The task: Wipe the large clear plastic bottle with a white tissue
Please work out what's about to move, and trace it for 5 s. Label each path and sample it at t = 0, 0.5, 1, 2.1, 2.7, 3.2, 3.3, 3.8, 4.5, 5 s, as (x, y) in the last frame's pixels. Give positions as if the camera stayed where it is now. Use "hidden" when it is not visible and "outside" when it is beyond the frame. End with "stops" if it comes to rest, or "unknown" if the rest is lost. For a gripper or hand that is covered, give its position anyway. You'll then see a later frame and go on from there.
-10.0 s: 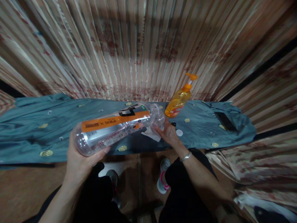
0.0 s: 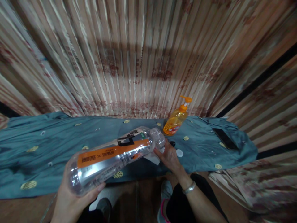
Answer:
large clear plastic bottle with orange and silver label: (116, 157) (114, 159) (113, 159) (116, 152) stops

